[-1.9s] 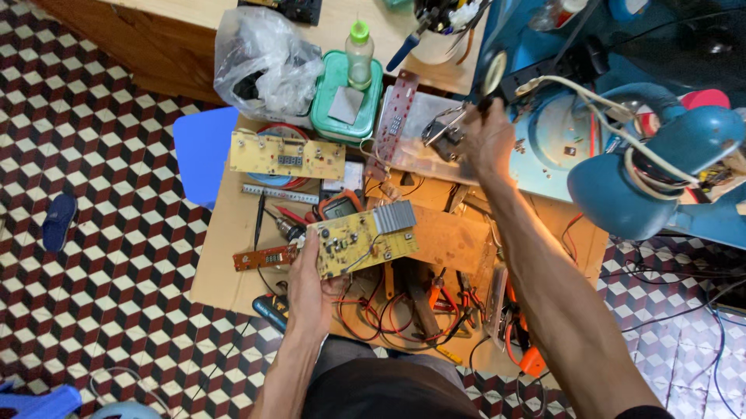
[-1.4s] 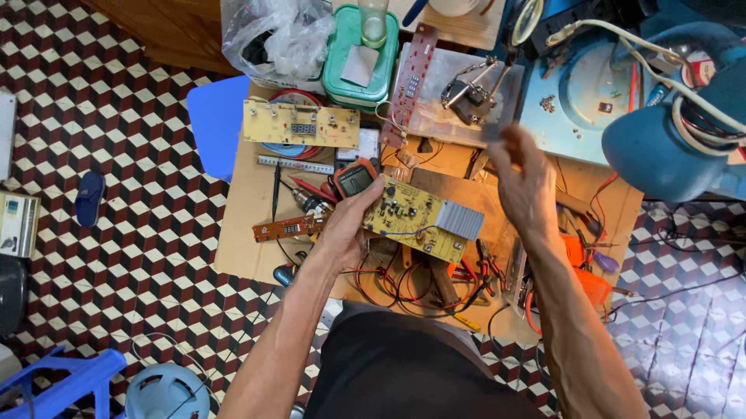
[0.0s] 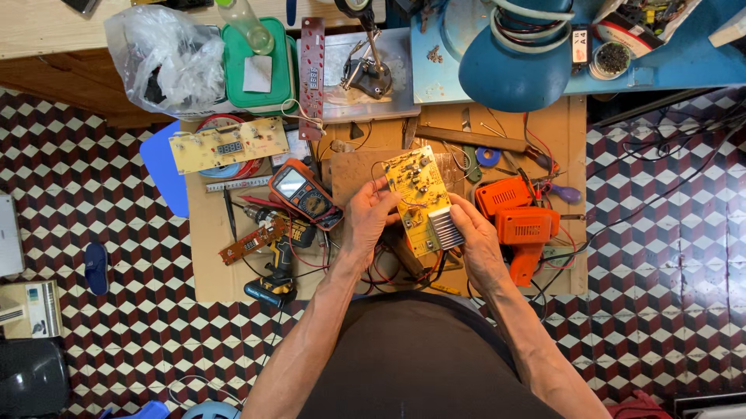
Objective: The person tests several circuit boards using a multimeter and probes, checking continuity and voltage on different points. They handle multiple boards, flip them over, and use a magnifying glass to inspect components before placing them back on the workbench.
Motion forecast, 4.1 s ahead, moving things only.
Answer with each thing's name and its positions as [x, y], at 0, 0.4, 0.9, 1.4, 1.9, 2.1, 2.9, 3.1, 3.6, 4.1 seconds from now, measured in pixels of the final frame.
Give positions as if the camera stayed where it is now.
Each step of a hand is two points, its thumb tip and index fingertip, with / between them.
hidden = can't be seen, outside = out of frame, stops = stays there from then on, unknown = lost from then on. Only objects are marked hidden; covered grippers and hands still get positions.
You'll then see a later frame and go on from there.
yellow and green circuit board with heatsink: [422, 201] [434, 196] [435, 196] [434, 194] [404, 176] [405, 178] [394, 176] [399, 178] [393, 181] [388, 181]
left hand: [397, 191]/[391, 178] [425, 201]/[428, 185] [431, 205]/[427, 181] [428, 213]/[424, 181] [380, 196]/[379, 183] [406, 209]/[398, 189] [390, 206]/[400, 196] [390, 208]/[399, 197] [388, 205]/[387, 202] [378, 204]/[376, 198]
right hand: [455, 207]/[441, 196] [468, 205]/[444, 199] [465, 203]/[440, 200] [459, 200]/[439, 193] [423, 219]/[430, 195] [420, 219]/[430, 191] [441, 206]/[434, 196] [432, 211]/[425, 199] [416, 219]/[413, 216] [405, 220]/[405, 222]

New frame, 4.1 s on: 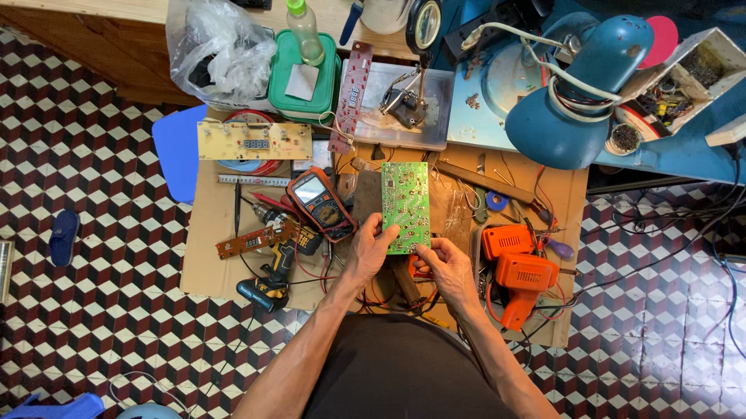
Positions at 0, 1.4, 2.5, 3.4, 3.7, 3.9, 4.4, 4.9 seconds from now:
yellow and green circuit board with heatsink: [406, 207] [406, 206] [404, 191] [277, 159] [269, 133] [269, 143] stops
narrow brown circuit board: [253, 240] [253, 240] [253, 240] [253, 240] [253, 240] [239, 233] [227, 164] [247, 120]
left hand: [396, 226]/[393, 221] [395, 222]/[388, 211] [393, 226]/[383, 195] [262, 195]/[247, 166] [252, 171]/[236, 141] [258, 235]/[256, 205] [247, 183]/[250, 150] [289, 208]/[286, 188]
right hand: [420, 247]/[418, 249] [412, 245]/[411, 253] [437, 267]/[428, 266] [397, 267]/[393, 269] [356, 274]/[356, 277] [348, 282]/[349, 285] [354, 299]/[355, 300] [341, 323]/[345, 322]

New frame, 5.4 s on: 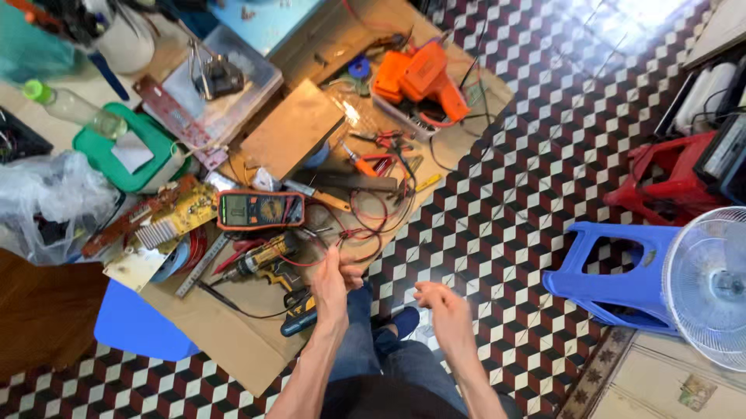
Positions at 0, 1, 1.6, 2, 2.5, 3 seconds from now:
left hand: [332, 244]/[348, 247] [511, 387]/[511, 375] outside outside outside outside
right hand: [423, 272]/[418, 274] outside outside outside outside outside

